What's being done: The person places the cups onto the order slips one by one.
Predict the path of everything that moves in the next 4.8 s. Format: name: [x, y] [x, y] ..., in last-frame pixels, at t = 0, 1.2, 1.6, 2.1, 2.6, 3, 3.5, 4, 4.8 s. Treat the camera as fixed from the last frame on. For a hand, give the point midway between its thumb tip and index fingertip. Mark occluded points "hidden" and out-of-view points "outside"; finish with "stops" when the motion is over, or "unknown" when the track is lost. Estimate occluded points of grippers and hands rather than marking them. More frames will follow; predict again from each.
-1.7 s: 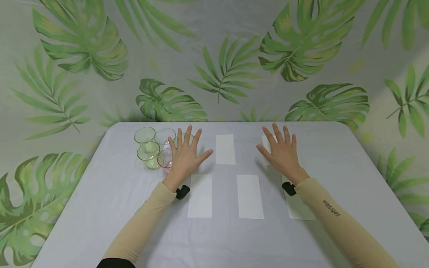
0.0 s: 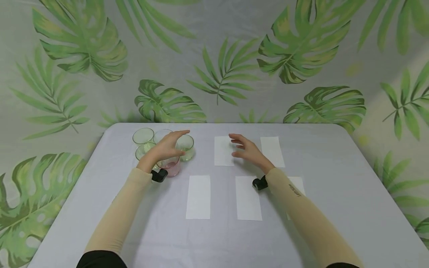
green glass cup: [186, 147] [194, 146] [203, 145] [215, 143] [219, 143] [223, 143] stops
left hand: [191, 142] [199, 141] [209, 140] [220, 137] [224, 137] [228, 137] [229, 137] [226, 137] [201, 141]
right hand: [234, 144] [231, 150] [230, 150] [231, 149] [231, 150] [232, 149] [232, 149] [232, 149] [246, 142]

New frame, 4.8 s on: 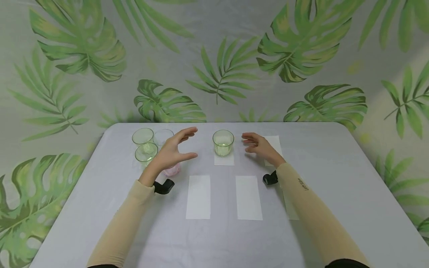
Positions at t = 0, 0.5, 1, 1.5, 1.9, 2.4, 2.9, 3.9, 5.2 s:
pink glass cup: [172, 168] [172, 168] [172, 168] [169, 164] [170, 164] [171, 163] [180, 162] [233, 155] [266, 145]
left hand: [200, 141] [180, 149] [173, 156] [173, 158] [174, 159] [176, 158] [185, 159] [237, 152] [270, 140]
right hand: [247, 141] [265, 142] [275, 142] [278, 144] stops

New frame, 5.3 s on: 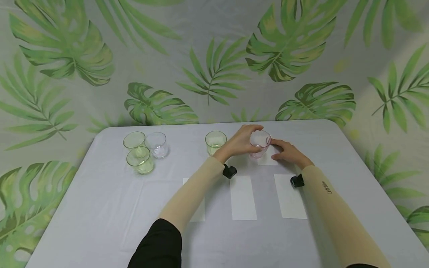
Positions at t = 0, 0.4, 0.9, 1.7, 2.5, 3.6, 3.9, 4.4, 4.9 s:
pink glass cup: [260, 144] [265, 143] [267, 143] stops
left hand: [264, 138] [269, 137] [272, 136] [274, 136] [267, 139] [188, 145] [167, 149] [146, 155] [135, 159]
right hand: [272, 148] [273, 149] [273, 149] [271, 148] [273, 148] [285, 154] [287, 158] [290, 168] [293, 177]

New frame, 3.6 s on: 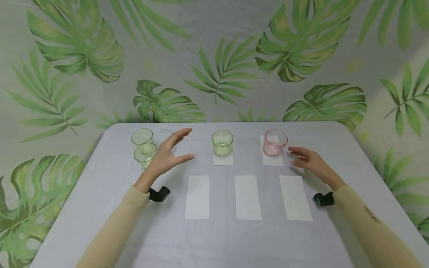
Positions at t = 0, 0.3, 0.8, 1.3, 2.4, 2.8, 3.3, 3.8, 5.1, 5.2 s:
green glass cup: [145, 156] [145, 156] [145, 156] [145, 156] [147, 156] [148, 156] [155, 158] [173, 160] [238, 173] [241, 175]
left hand: [195, 143] [175, 146] [153, 151] [143, 155] [146, 154] [148, 154] [156, 156] [173, 158] [237, 170] [240, 171]
right hand: [292, 155] [294, 159] [297, 169] [300, 179] [298, 192] stops

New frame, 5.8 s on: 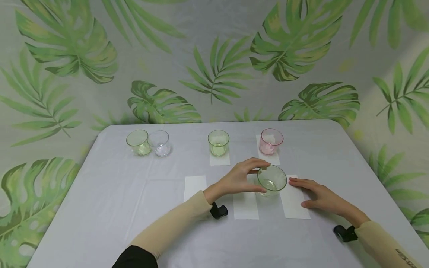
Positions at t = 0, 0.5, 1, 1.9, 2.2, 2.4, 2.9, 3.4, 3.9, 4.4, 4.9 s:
green glass cup: [271, 181] [292, 185] [299, 189] stops
left hand: [270, 178] [290, 181] [297, 185] [299, 185] [297, 184] [290, 181] [242, 160] [181, 138] [162, 136] stops
right hand: [295, 192] [296, 191] [295, 192] [297, 192] [298, 190] [300, 188] [304, 183] [297, 178] [278, 177] [263, 180] [255, 184]

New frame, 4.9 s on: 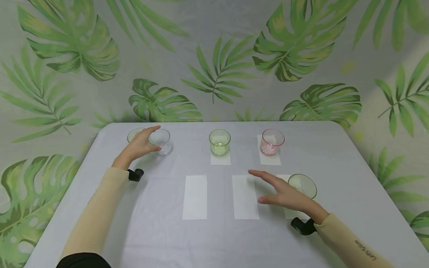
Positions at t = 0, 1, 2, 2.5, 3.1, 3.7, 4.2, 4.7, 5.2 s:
clear glass cup: [161, 141] [162, 142] [187, 156] [203, 165] [219, 175] [239, 183] [246, 189] stops
left hand: [164, 137] [166, 137] [191, 153] [207, 162] [223, 171] [243, 180] [250, 185] stops
right hand: [256, 185] [253, 192] stops

